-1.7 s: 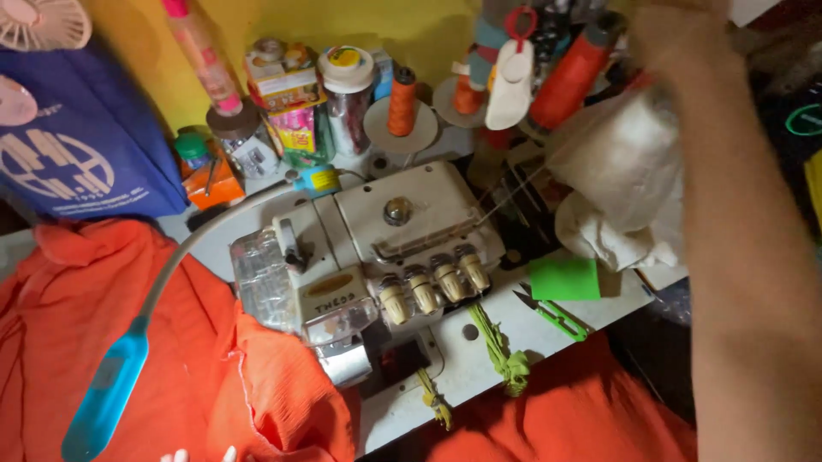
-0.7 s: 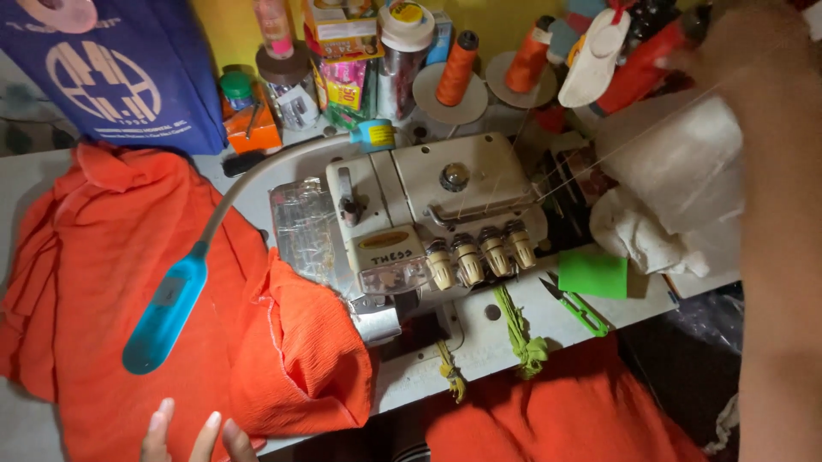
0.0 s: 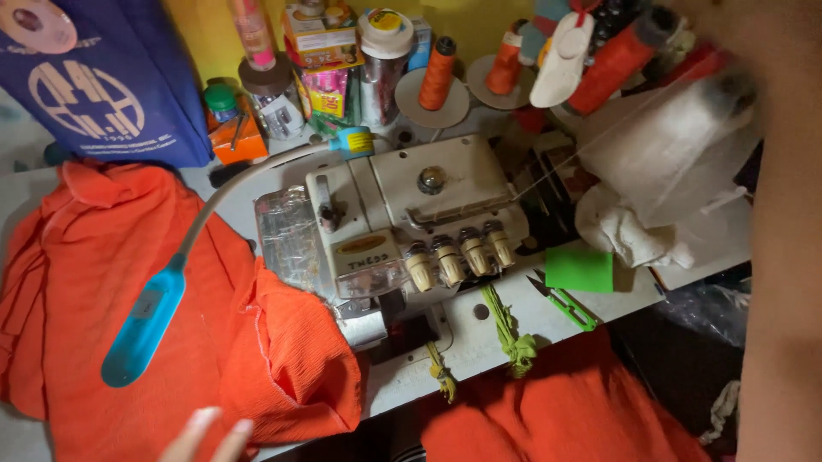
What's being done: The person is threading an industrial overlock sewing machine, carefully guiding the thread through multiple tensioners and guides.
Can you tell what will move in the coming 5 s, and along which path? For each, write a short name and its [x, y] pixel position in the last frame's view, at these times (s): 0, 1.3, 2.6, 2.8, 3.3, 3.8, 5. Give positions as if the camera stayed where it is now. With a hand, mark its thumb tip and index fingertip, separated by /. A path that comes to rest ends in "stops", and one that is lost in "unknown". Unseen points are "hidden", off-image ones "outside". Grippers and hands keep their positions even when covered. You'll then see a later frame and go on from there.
red-orange thread cone with grey core: [619, 59] hidden [679, 34] [671, 30] [644, 49] hidden hidden
large red thread cone: [694, 64] [694, 64] [694, 64] [694, 64] [694, 64] [696, 63] outside
left hand: [253, 451]/[269, 423] [697, 15]/[691, 22] [697, 42]/[693, 54] [688, 50]/[687, 38] [650, 87]/[636, 58] unknown
right hand: [657, 25]/[700, 9] [747, 323]/[739, 328] [731, 9]/[733, 27] outside/[765, 4] [732, 47]/[740, 52] [706, 57]/[743, 24] outside

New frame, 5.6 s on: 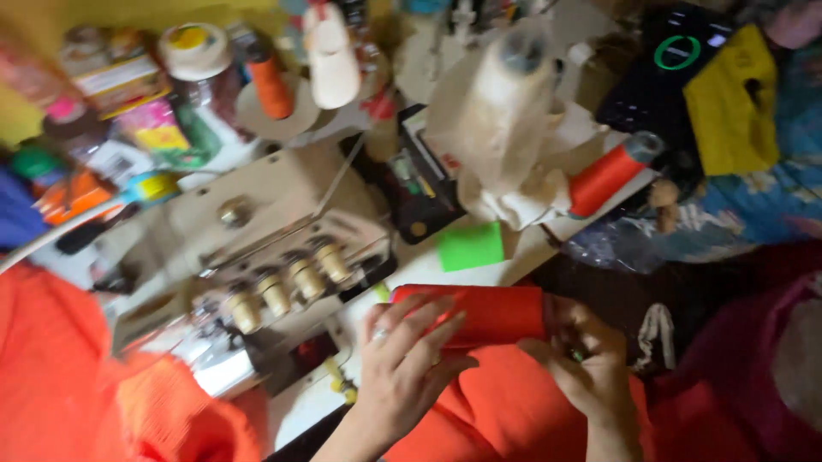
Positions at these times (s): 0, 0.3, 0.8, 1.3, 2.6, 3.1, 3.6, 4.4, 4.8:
large red thread cone: [469, 316] [437, 351] [627, 450] [742, 373] hidden outside stops
green thread snips: hidden [544, 362] hidden hidden outside outside [600, 4] [596, 20] outside
left hand: [474, 360]/[458, 319] [434, 344]/[446, 355] [422, 306]/[431, 296] [469, 307]/[465, 296] outside outside outside outside outside
right hand: [525, 340]/[539, 313] [495, 362]/[519, 352] [669, 354]/[640, 359] [753, 328]/[748, 372] outside/[550, 22] [576, 21]/[581, 42] [571, 24]/[568, 43] [564, 43]/[566, 62] [591, 0]/[592, 29]

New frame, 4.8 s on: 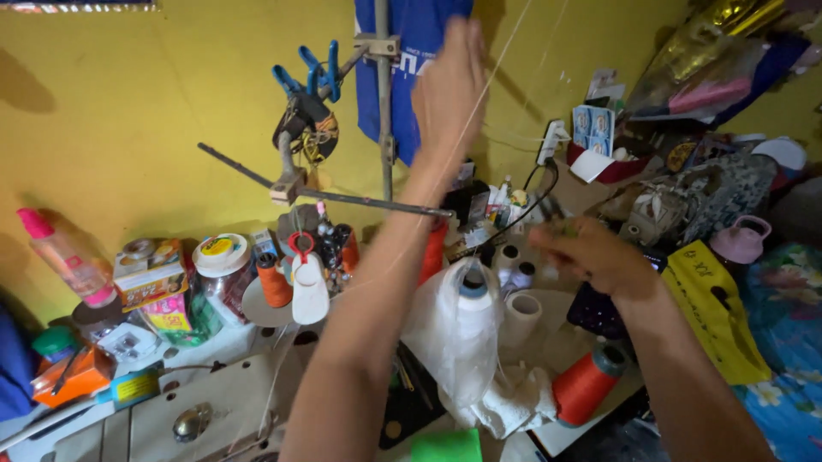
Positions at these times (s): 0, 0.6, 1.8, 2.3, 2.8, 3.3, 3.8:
green thread snips: [552, 216] [545, 82] [630, 130] [639, 144] [640, 170] hidden hidden
left hand: [474, 33]/[473, 57] [487, 164]/[480, 184] [586, 145]/[577, 137] [540, 109]/[512, 121] [535, 105]/[525, 115] [546, 119]/[540, 128] [548, 119]/[525, 135]
right hand: [533, 235]/[539, 253] [501, 83]/[489, 85] [583, 140]/[583, 147] [589, 145]/[586, 154] [597, 173]/[602, 176] [559, 172]/[601, 206] [641, 139]/[604, 168]

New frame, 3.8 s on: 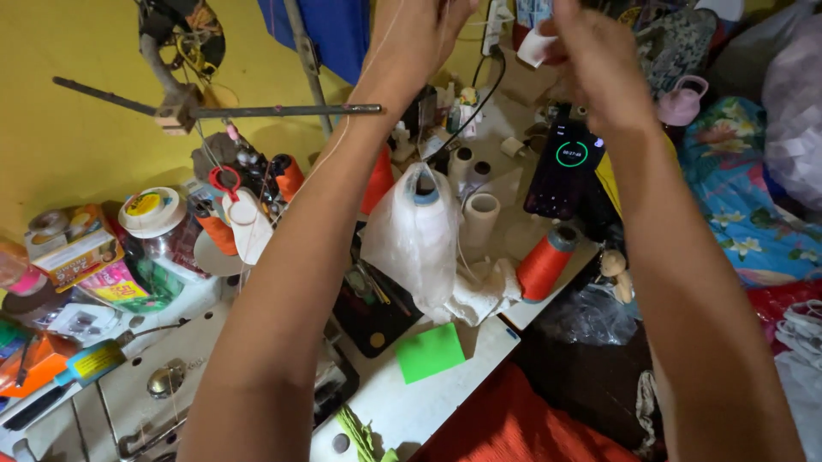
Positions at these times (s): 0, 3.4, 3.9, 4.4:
green thread snips: hidden outside outside [527, 49]
left hand: outside/[447, 10] outside unknown
right hand: outside/[539, 41] outside outside outside/[499, 26]

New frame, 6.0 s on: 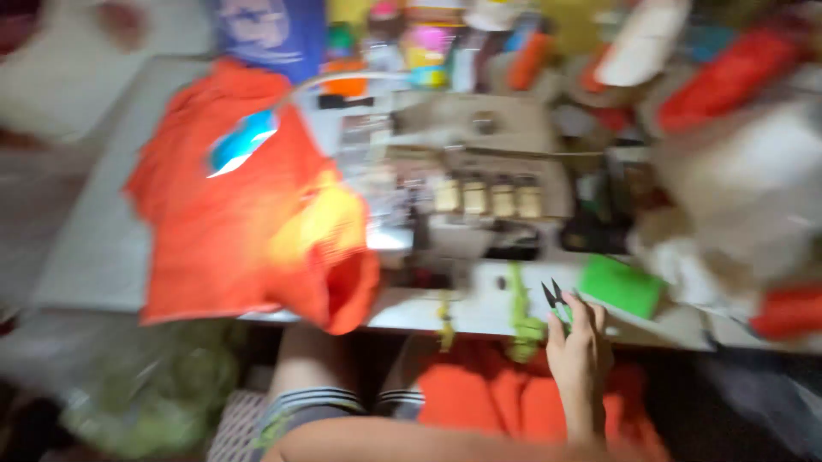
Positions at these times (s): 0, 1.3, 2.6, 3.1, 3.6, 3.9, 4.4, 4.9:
green thread snips: [560, 308] hidden [483, 324] stops
orange garment: [250, 205] [134, 329] [111, 318] stops
left hand: [551, 301]/[573, 266] [286, 360]/[288, 356] [322, 264]/[313, 271] [317, 238]/[313, 239] [362, 315]/[287, 249] [360, 308]/[281, 249] [364, 309]/[288, 241] [361, 301]/[308, 241]
right hand: [556, 322]/[574, 300] [338, 329]/[321, 322] [535, 223]/[544, 214] [528, 216]/[521, 210] [349, 193]/[352, 178] [305, 174]/[330, 187] [290, 194]/[321, 202] [291, 190]/[323, 200]

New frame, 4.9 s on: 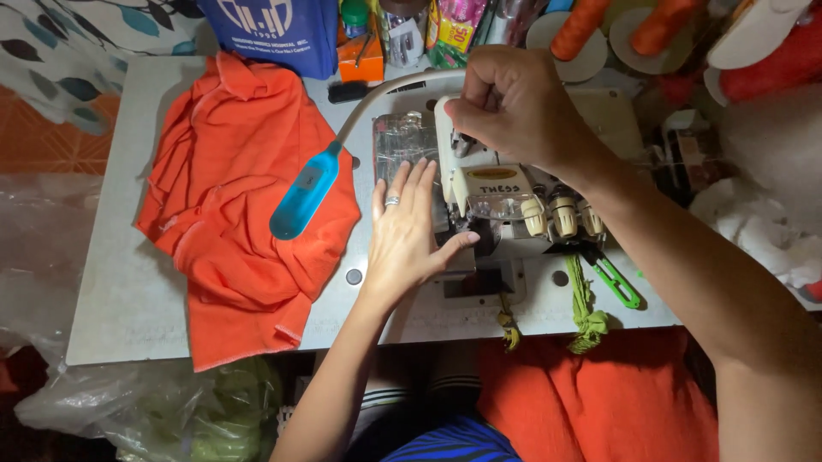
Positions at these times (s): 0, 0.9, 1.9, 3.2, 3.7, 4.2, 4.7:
sewing machine front cover: [520, 244] [520, 244] [524, 276] [511, 287] stops
left hand: [476, 234]/[430, 165] [409, 225]/[438, 166] [423, 191]/[414, 193] [436, 204]/[419, 204] [255, 188]/[284, 147] [193, 245]/[221, 177] [253, 284]/[257, 266]
right hand: [443, 104]/[479, 119] [447, 94]/[476, 110] [512, 294]/[523, 326] [512, 269]/[512, 268] [671, 191]/[656, 171] [635, 181]/[626, 161] [662, 180]/[642, 179]

